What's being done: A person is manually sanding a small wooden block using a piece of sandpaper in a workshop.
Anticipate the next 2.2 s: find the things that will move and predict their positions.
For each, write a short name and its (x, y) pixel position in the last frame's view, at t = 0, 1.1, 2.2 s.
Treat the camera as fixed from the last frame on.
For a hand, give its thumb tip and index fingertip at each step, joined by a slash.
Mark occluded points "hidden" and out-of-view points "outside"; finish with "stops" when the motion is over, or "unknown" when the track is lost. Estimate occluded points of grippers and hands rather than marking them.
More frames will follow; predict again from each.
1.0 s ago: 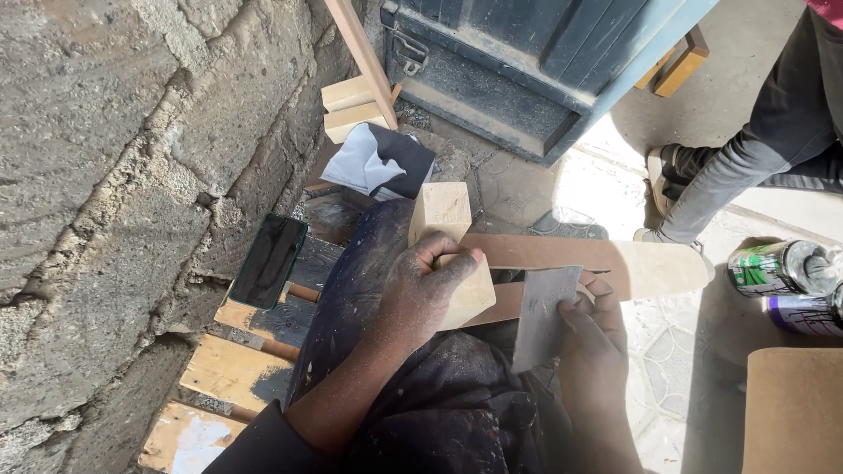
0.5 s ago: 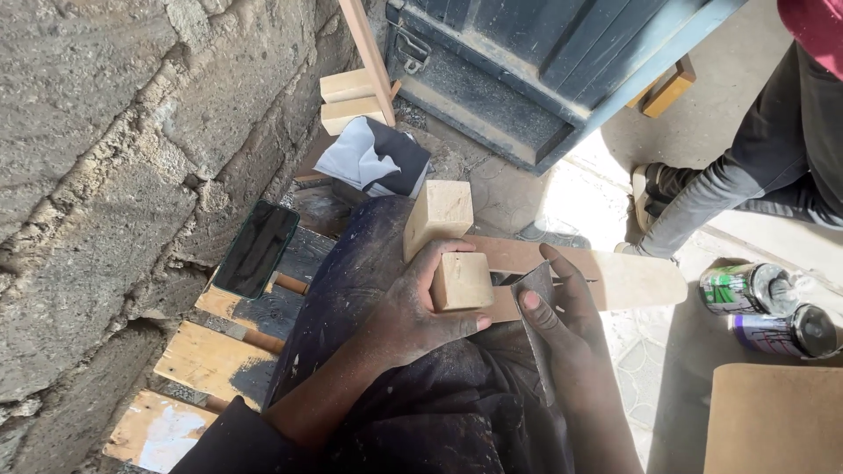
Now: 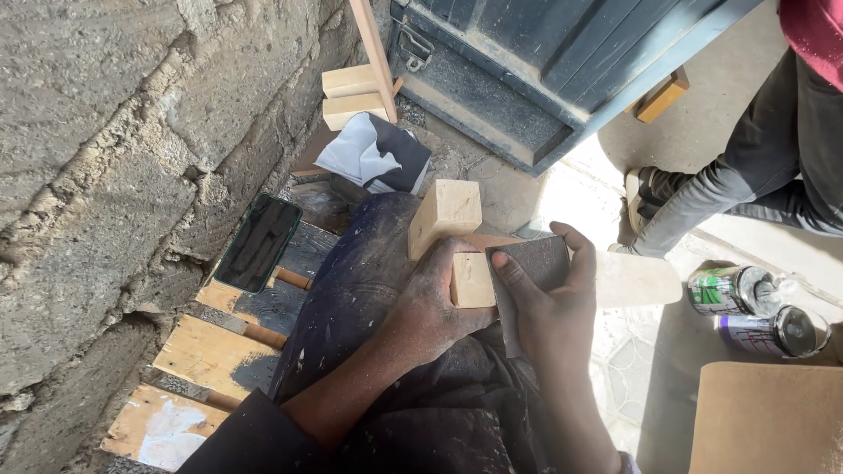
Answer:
small grey sandpaper piece: (524, 276) (516, 288) (519, 335)
left hand: (490, 307)/(476, 245) (494, 324)/(470, 271) (487, 318)/(465, 270)
right hand: (497, 254)/(555, 229) (487, 267)/(543, 242) (478, 309)/(522, 244)

